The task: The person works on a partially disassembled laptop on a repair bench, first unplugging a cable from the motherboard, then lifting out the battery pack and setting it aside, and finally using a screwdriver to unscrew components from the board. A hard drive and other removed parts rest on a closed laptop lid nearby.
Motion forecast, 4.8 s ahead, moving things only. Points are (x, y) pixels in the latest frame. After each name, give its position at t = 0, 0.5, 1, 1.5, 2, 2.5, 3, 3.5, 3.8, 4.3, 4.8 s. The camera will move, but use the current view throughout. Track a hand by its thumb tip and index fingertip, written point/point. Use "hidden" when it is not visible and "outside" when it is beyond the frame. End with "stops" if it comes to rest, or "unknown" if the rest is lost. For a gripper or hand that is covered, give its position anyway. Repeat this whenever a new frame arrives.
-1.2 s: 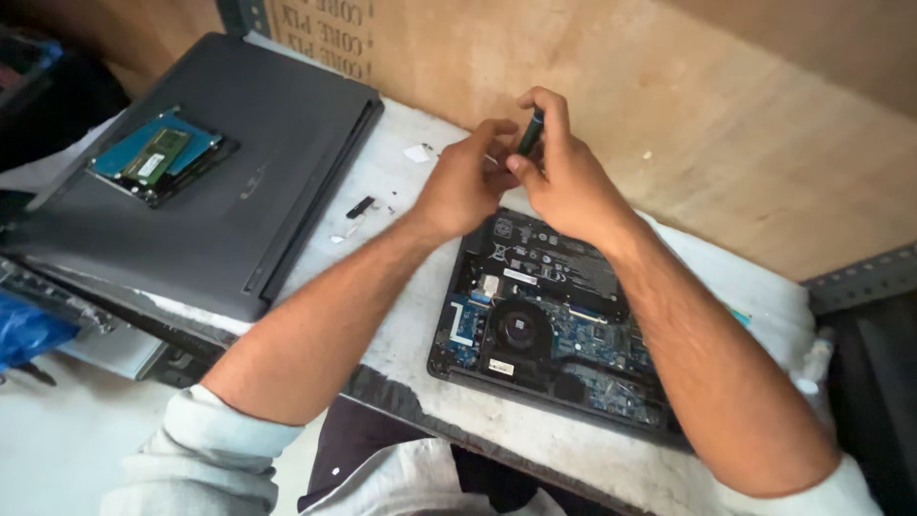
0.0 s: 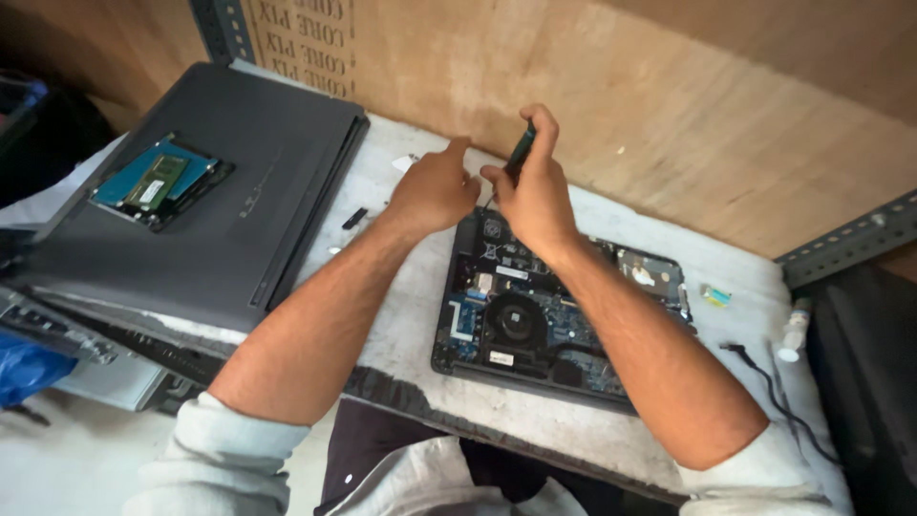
opened laptop with exposed motherboard: (552, 318) (552, 318) (552, 318) (552, 318) (559, 317) (559, 311) (557, 283) (604, 248) (610, 247) (604, 253) (600, 258)
dark-handled precision screwdriver: (517, 156) (746, 211) (752, 279) (736, 264) (771, 304) stops
left hand: (474, 185)/(467, 145) (478, 202)/(452, 187) (482, 204)/(461, 209) (479, 199)/(447, 219) (485, 203)/(452, 219) (484, 196)/(450, 215) (465, 162)/(448, 172) (472, 117)/(471, 113) (490, 103)/(487, 101) (532, 140)/(485, 123) (545, 177)/(482, 128)
right hand: (491, 170)/(526, 111) (738, 246)/(758, 201) (715, 294)/(736, 286) (684, 280)/(687, 285) (670, 277)/(676, 290) (699, 276)/(683, 287) (713, 268)/(688, 254) (809, 278)/(818, 231) (849, 268)/(841, 216) (896, 284)/(824, 216) (823, 240)/(800, 206)

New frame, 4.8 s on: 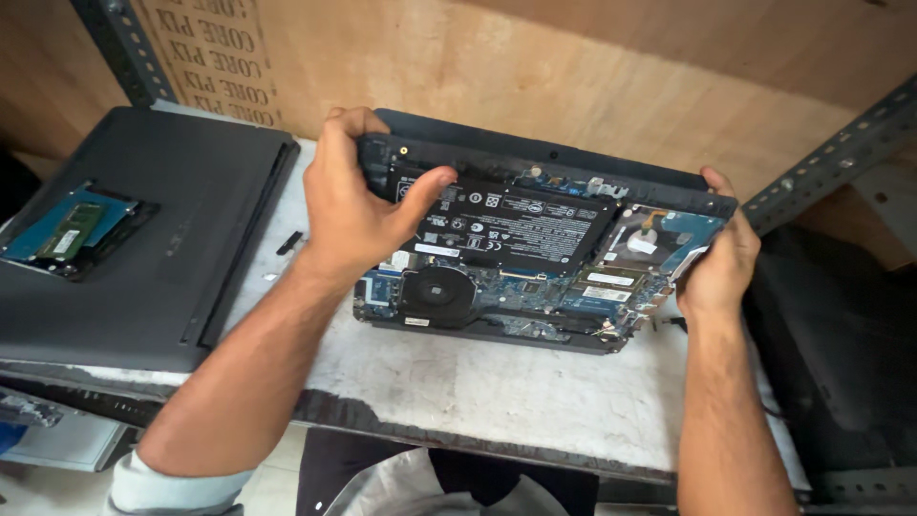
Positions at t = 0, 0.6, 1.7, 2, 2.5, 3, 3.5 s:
opened laptop with exposed motherboard: (523, 244) (523, 253) (501, 304) (516, 284) (565, 283) (560, 272) (563, 267)
black charger cable: (678, 322) (678, 322) (678, 322) (678, 322) (730, 380) (788, 443) (781, 442)
left hand: (451, 172)/(381, 132) (564, 236)/(555, 162) (538, 361)/(562, 316) (541, 334)/(544, 294) (548, 275)/(544, 197) (570, 246)/(548, 184) (576, 252)/(559, 177)
right hand: (728, 202)/(707, 173) (688, 216)/(719, 177) (618, 198)/(623, 169) (690, 235)/(682, 222) (684, 350)/(692, 340) (648, 382)/(657, 375) (656, 368)/(661, 362)

